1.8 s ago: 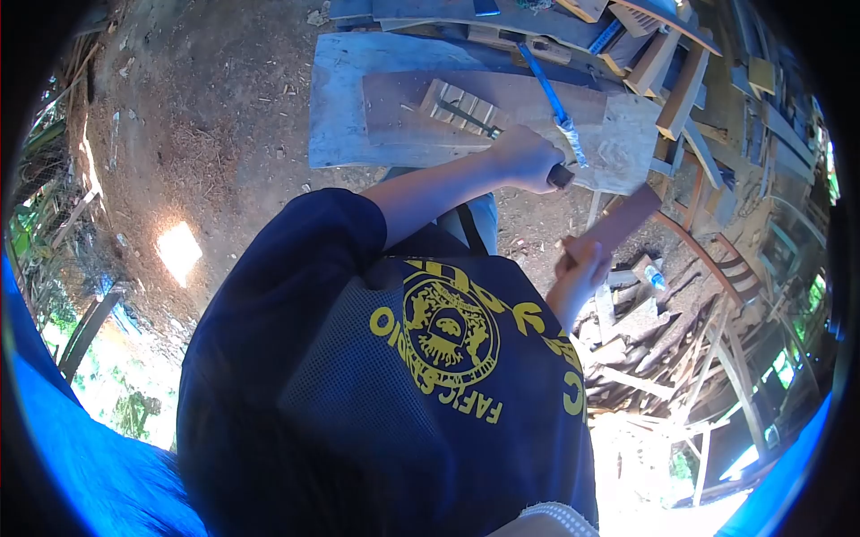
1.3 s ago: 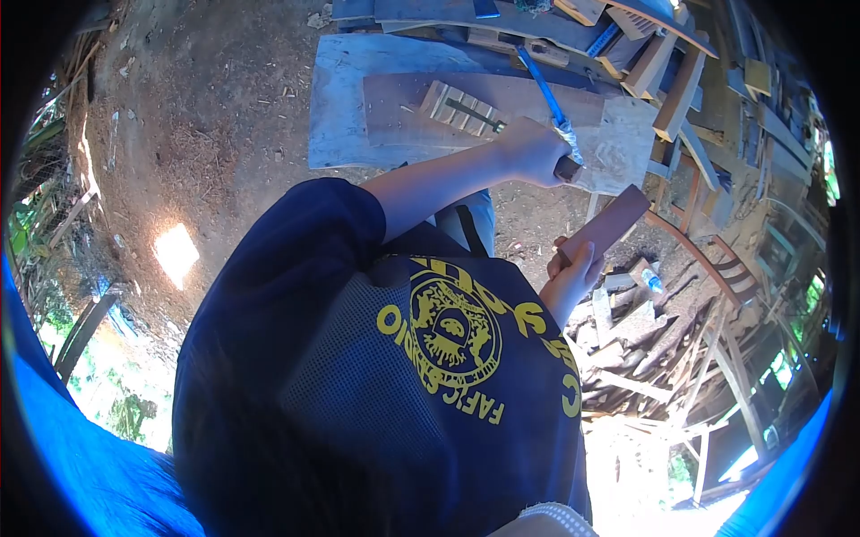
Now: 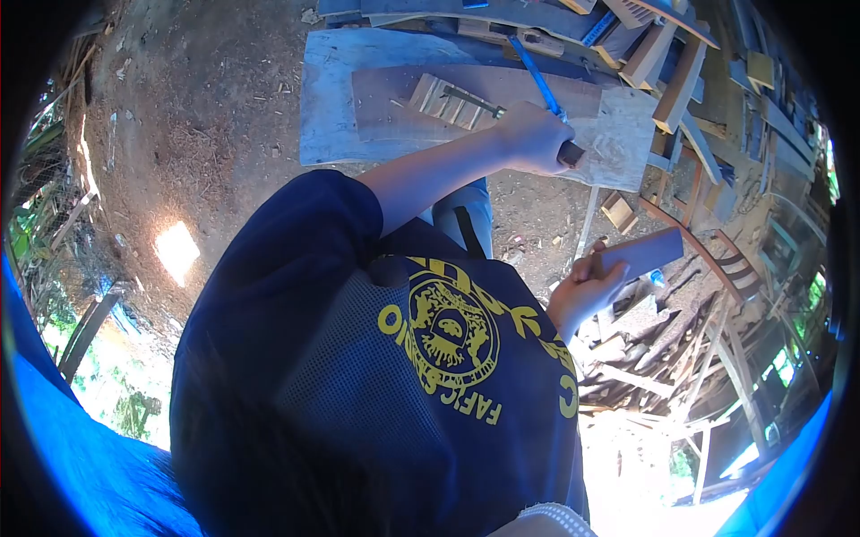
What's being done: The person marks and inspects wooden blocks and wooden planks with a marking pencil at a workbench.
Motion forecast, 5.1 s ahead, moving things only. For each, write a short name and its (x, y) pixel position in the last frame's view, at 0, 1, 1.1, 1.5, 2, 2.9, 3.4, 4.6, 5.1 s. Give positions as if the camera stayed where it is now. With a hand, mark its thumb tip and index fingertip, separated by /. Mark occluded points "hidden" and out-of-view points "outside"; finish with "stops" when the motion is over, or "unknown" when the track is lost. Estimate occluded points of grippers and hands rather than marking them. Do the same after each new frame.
wooden-handled chisel: (508, 117) (508, 113) (507, 112) (506, 112) (518, 115) (509, 110) (598, 219) hidden hidden
flat reddish-brown wooden mallet block: (637, 255) (670, 257) (669, 256) (655, 235) (649, 231) (576, 166) (638, 195) (603, 248) (626, 250)
left hand: (566, 163)/(552, 148) (569, 155)/(553, 140) (570, 155)/(553, 140) (569, 152)/(554, 137) (570, 156)/(556, 138) (566, 149)/(549, 136) (611, 246)/(608, 234) outside outside
right hand: (630, 267)/(628, 255) (657, 262)/(656, 250) (657, 262)/(656, 251) (615, 227)/(622, 222) (640, 239)/(639, 234) (567, 203)/(572, 196) (630, 241)/(601, 208) (612, 241)/(612, 231) (636, 250)/(631, 244)

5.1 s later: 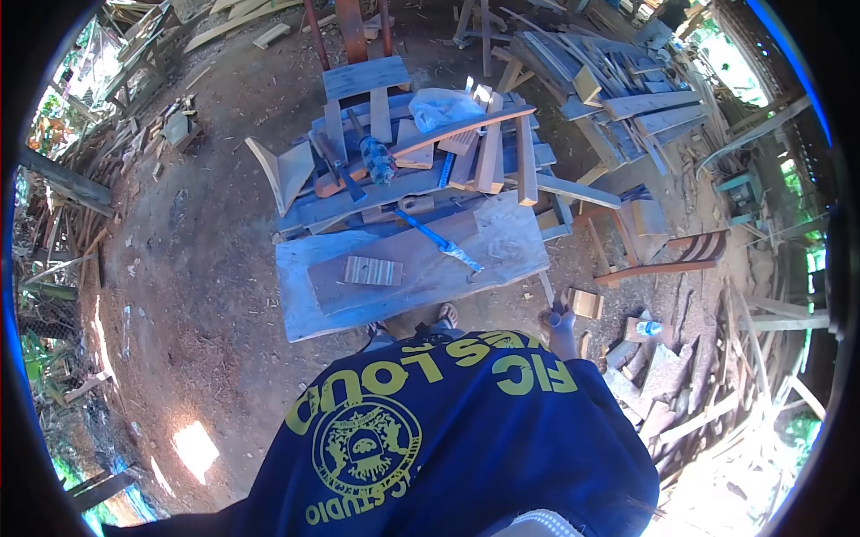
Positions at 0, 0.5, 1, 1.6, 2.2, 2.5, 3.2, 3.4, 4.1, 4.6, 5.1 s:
wooden-handled chisel: hidden (556, 331) (531, 320) (508, 332) (497, 329) (488, 316) (455, 315) (441, 297) (432, 300) (431, 294) (438, 297)
flat reddish-brown wooden mallet block: (558, 309) (557, 315) (535, 307) (509, 309) (497, 310) (488, 295) (455, 286) (438, 270) (432, 273) (431, 267) (443, 272)
left hand: (198, 379)/(195, 338) (172, 282)/(175, 258) (190, 252)/(194, 243) (387, 347)/(394, 348) (397, 328)/(394, 333) (361, 287)/(347, 249) (375, 291)/(353, 259) (373, 292)/(356, 262) (372, 291)/(362, 268) (370, 314)/(360, 282) (380, 315)/(365, 285)
right hand: (567, 303)/(557, 301) (562, 308)/(554, 311) (545, 310)/(534, 312) (518, 310)/(507, 322) (506, 311)/(494, 319) (499, 299)/(486, 308) (469, 290)/(458, 301) (454, 274)/(443, 285) (445, 276)/(435, 287) (444, 271)/(436, 283) (454, 274)/(446, 287)

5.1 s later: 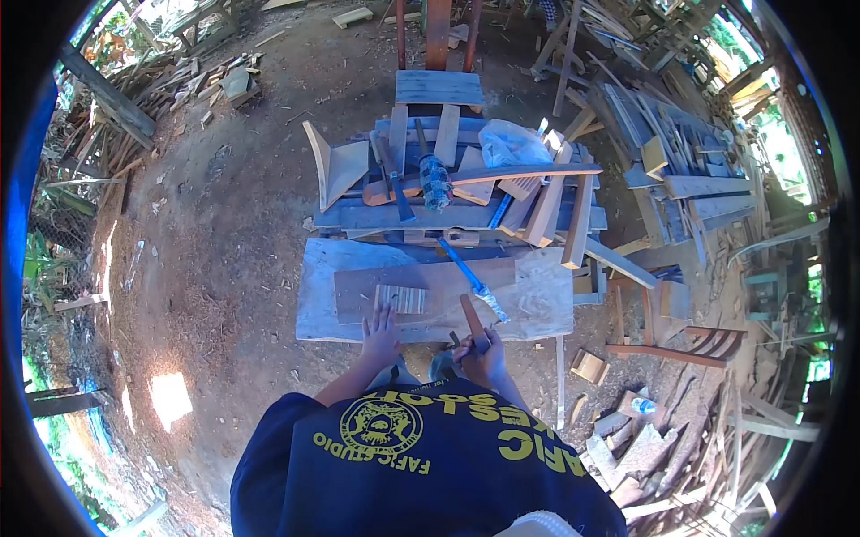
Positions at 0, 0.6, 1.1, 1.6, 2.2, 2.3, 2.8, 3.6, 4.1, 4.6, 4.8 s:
wooden-handled chisel: (462, 346) (462, 349) (460, 348) (455, 348) (459, 349) (459, 350) (458, 348) (465, 358) (468, 364) (437, 356) (440, 361)
flat reddish-brown wooden mallet block: (474, 324) (473, 326) (472, 326) (465, 327) (470, 329) (470, 330) (468, 328) (452, 322) (460, 322) (468, 331) (468, 329)
left hand: (397, 342)/(391, 309) (409, 336)/(400, 304) (403, 320)/(395, 287) (394, 337)/(395, 307) (394, 335)/(395, 307) (394, 334)/(395, 306) (394, 332)/(394, 306) (465, 376)/(480, 358) (486, 369)/(489, 364) (454, 364)/(450, 351) (455, 371)/(450, 360)
right hand: (485, 328)/(474, 340) (485, 331)/(473, 342) (482, 329)/(473, 339) (476, 329)/(467, 339) (479, 331)/(470, 341) (479, 330)/(470, 341) (477, 330)/(468, 339) (469, 325)/(453, 325) (471, 328)/(454, 335) (472, 340)/(476, 342) (474, 337)/(482, 337)

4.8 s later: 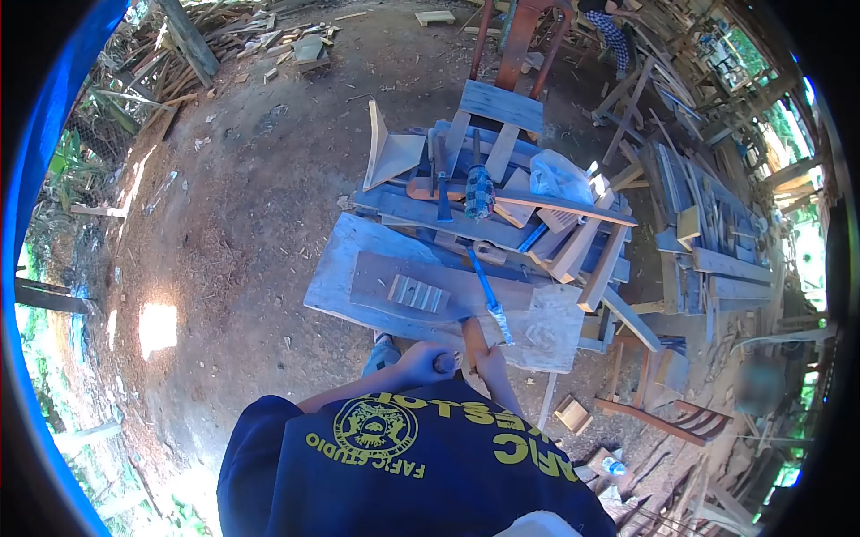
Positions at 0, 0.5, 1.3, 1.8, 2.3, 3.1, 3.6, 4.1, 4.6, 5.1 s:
wooden-handled chisel: (442, 360) (471, 363) (483, 371) (466, 336) (470, 332) (459, 317) (450, 307) (457, 312) (459, 317) (458, 320)
flat reddish-brown wooden mallet block: (473, 341) (472, 339) (481, 348) (485, 357) (490, 365) (485, 361) (597, 356) (517, 335) (578, 338) (559, 338)
left hand: (454, 374)/(452, 362) (482, 370)/(479, 363) (496, 377)/(493, 375) (491, 367)/(495, 361) (494, 353)/(498, 346) (493, 335)/(496, 323) (493, 309)/(487, 308) (501, 318)/(491, 322) (502, 330)/(493, 328) (502, 332)/(494, 330)
right hand: (477, 350)/(484, 353) (463, 362)/(471, 356) (473, 371)/(485, 363) (476, 367)/(479, 350) (481, 366)/(485, 368) (479, 369)/(490, 366) (570, 358)/(578, 334) (506, 362)/(531, 350) (557, 352)/(578, 346) (548, 353)/(557, 348)

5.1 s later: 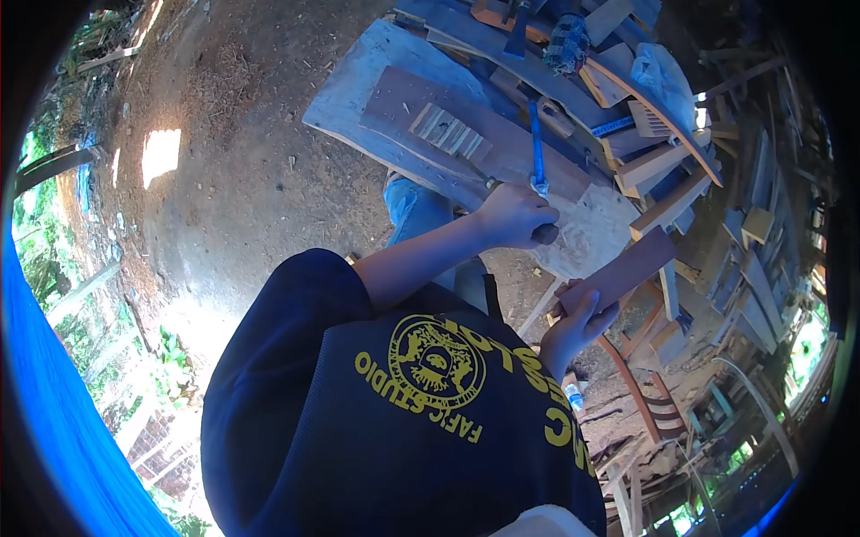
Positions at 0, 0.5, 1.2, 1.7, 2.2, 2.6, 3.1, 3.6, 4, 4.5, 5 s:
wooden-handled chisel: (496, 188) (497, 186) (499, 185) (501, 183) (493, 183) (493, 182) (497, 180) (496, 186) (485, 215) (485, 199) (497, 171)
flat reddish-brown wooden mallet block: (617, 275) (674, 347) (620, 269) (670, 311) (625, 272) (678, 362) (614, 288) (552, 252) (619, 309) (604, 285) (606, 279)
left hand: (548, 228)/(539, 221) (547, 218)/(540, 215) (551, 213)/(541, 212) (557, 213)/(548, 212) (547, 215)/(538, 214) (547, 208)/(539, 209) (552, 210)/(545, 206) (547, 223)/(539, 215) (538, 253)/(531, 246) (526, 251)/(519, 242) (540, 224)/(538, 215)
right hand: (596, 289)/(607, 284) (655, 348)/(667, 328) (584, 289)/(605, 279) (652, 307)/(659, 306) (606, 282)/(614, 277) (652, 333)/(655, 313) (577, 286)/(605, 294) (531, 275)/(539, 271) (610, 310)/(614, 307) (590, 293)/(595, 283) (590, 287)/(597, 280)

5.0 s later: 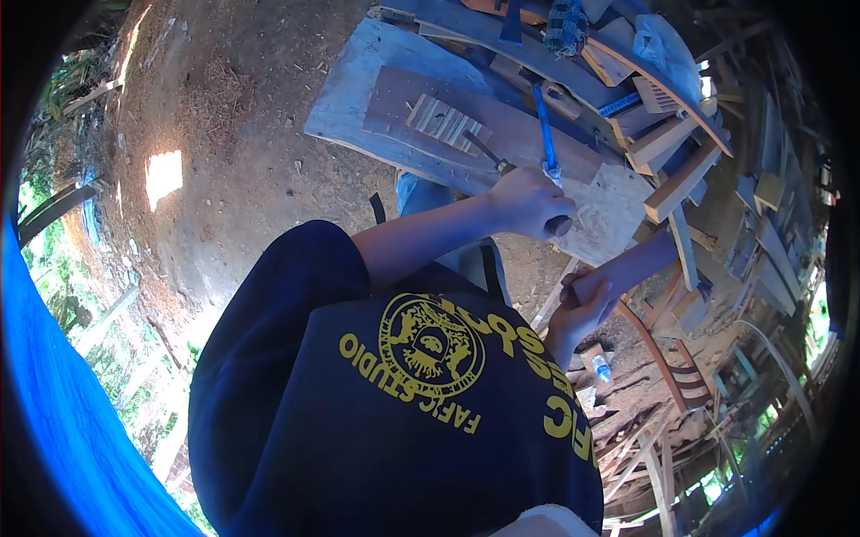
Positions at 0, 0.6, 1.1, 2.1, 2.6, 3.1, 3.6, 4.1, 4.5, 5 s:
wooden-handled chisel: (509, 170) (503, 146) (498, 140) (492, 149) (492, 143) (489, 136) (501, 147) (500, 150) (500, 151) (493, 167)
flat reddish-brown wooden mallet block: (625, 270) (617, 257) (611, 255) (662, 253) (645, 241) (731, 347) (575, 204) (602, 231) (618, 255) (617, 267)
left hand: (557, 221)/(554, 212) (552, 195)/(550, 182) (550, 187)/(547, 174) (547, 184)/(546, 180) (548, 176)/(548, 171) (551, 167)/(548, 162) (562, 184)/(545, 179) (558, 190)/(547, 184) (555, 189)/(550, 180) (547, 209)/(539, 203)
right hand: (610, 280)/(616, 270) (603, 268)/(605, 259) (597, 266)/(601, 256) (636, 261)/(650, 258) (616, 257)/(634, 253) (691, 323)/(700, 295) (546, 237)/(570, 234) (578, 251)/(579, 248) (600, 272)/(601, 268) (604, 281)/(602, 278)

